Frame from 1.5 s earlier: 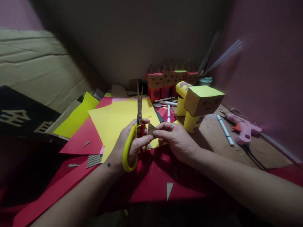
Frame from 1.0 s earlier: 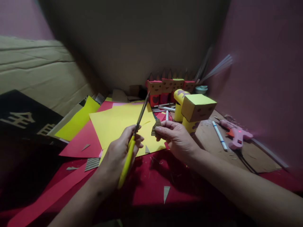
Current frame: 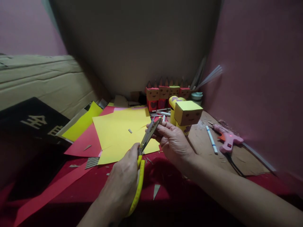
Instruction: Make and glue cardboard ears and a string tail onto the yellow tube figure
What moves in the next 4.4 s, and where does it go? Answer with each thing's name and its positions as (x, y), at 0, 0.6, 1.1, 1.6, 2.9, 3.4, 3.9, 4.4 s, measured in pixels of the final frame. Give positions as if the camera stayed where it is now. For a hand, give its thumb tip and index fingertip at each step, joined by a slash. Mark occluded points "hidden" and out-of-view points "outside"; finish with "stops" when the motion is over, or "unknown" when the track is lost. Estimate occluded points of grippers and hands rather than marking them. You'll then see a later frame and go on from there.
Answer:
yellow and red handled scissors: (141, 154) (142, 154) (134, 156) (130, 164) (137, 160) (125, 140) (126, 139) (122, 142)
small brown cardboard ear cutout: (157, 126) (156, 127) (153, 131) (152, 133) (151, 136) (145, 150) (144, 150) (144, 145)
left hand: (139, 160)/(141, 149) (138, 162)/(143, 156) (136, 160)/(137, 160) (131, 166)/(134, 166) (133, 167)/(137, 168) (142, 148)/(136, 135) (144, 146)/(137, 135) (142, 142)/(132, 133)
right hand: (155, 124)/(154, 124) (155, 124)/(155, 124) (151, 130)/(152, 131) (149, 135)/(151, 135) (149, 137)/(152, 137) (143, 154)/(149, 151) (142, 155)/(146, 153) (145, 146)/(149, 148)

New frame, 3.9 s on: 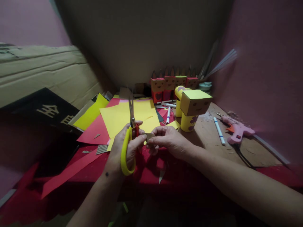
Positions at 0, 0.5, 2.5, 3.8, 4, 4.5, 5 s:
yellow and red handled scissors: (132, 127) (128, 130) (136, 153) (128, 139) (128, 132) (135, 131) (132, 132)
small brown cardboard ear cutout: (150, 138) (149, 134) (154, 132) (150, 136) (150, 139) (151, 137) (152, 131)
left hand: (149, 134)/(142, 124) (147, 131)/(137, 122) (138, 158)/(143, 156) (137, 142)/(134, 135) (146, 141)/(140, 129) (152, 140)/(145, 129) (151, 135)/(141, 126)
right hand: (147, 142)/(151, 141) (150, 134)/(154, 136) (151, 137)/(155, 136) (151, 137)/(153, 138) (151, 140)/(154, 141) (148, 142)/(152, 143) (150, 135)/(145, 134)

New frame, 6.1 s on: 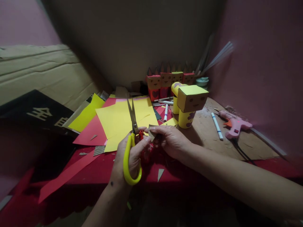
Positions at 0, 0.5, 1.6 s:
yellow and red handled scissors: (135, 133) (124, 130) (125, 132)
small brown cardboard ear cutout: (151, 132) (150, 133) (145, 142)
left hand: (152, 136)/(149, 130) (147, 135)/(138, 126) (146, 136)/(137, 126)
right hand: (150, 130)/(143, 129) (148, 134)/(153, 142) (141, 145)/(143, 150)

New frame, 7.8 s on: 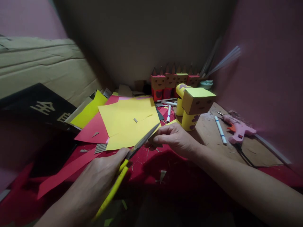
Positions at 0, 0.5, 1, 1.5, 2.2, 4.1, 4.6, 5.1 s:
yellow and red handled scissors: (128, 158) (142, 117) (150, 115) (149, 115) (147, 116) hidden hidden (137, 110)
small brown cardboard ear cutout: (151, 138) (156, 131) (158, 128) (157, 130) (157, 122) (160, 115) (160, 116) (158, 116)
left hand: (128, 163)/(132, 156) (157, 130)/(151, 120) (157, 127)/(155, 118) (160, 124)/(157, 118) (157, 126)/(155, 118) unknown
right hand: (152, 142)/(147, 140) (153, 133)/(159, 141) (155, 131)/(159, 136) (157, 128)/(159, 129) (158, 122)/(161, 123) (163, 113)/(163, 114) (163, 114)/(163, 113) (161, 114)/(162, 116)

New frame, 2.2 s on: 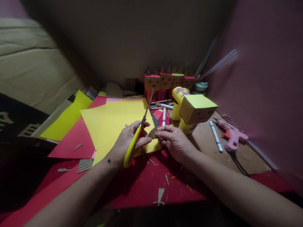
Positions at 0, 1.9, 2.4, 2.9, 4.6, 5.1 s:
yellow and red handled scissors: (142, 126) hidden hidden (129, 120) (135, 139) (134, 132)
small brown cardboard ear cutout: (153, 133) (157, 127) (157, 128) (155, 129) (160, 128) (159, 129)
right hand: (155, 134)/(158, 133) (160, 125)/(161, 126) (160, 125)/(160, 126) (158, 126)/(159, 128) (161, 127)/(165, 127) (161, 127)/(164, 128)

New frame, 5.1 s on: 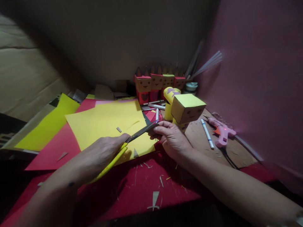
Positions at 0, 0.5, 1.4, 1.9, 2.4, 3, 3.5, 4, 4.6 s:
yellow and red handled scissors: (125, 135) (123, 129) (133, 129) (136, 137) (129, 126) (126, 125) (132, 130) (135, 133) (131, 129)
small brown cardboard ear cutout: (151, 130) (147, 131) (145, 140) (145, 150) (145, 143) (142, 144) (143, 149) (144, 153) (145, 137)
right hand: (153, 128)/(156, 129) (150, 129)/(153, 130) (144, 140)/(148, 140) (143, 152)/(145, 155) (145, 141)/(149, 146) (146, 153)/(143, 150) (144, 142)/(147, 150) (144, 152)/(147, 155) (146, 139)/(147, 142)

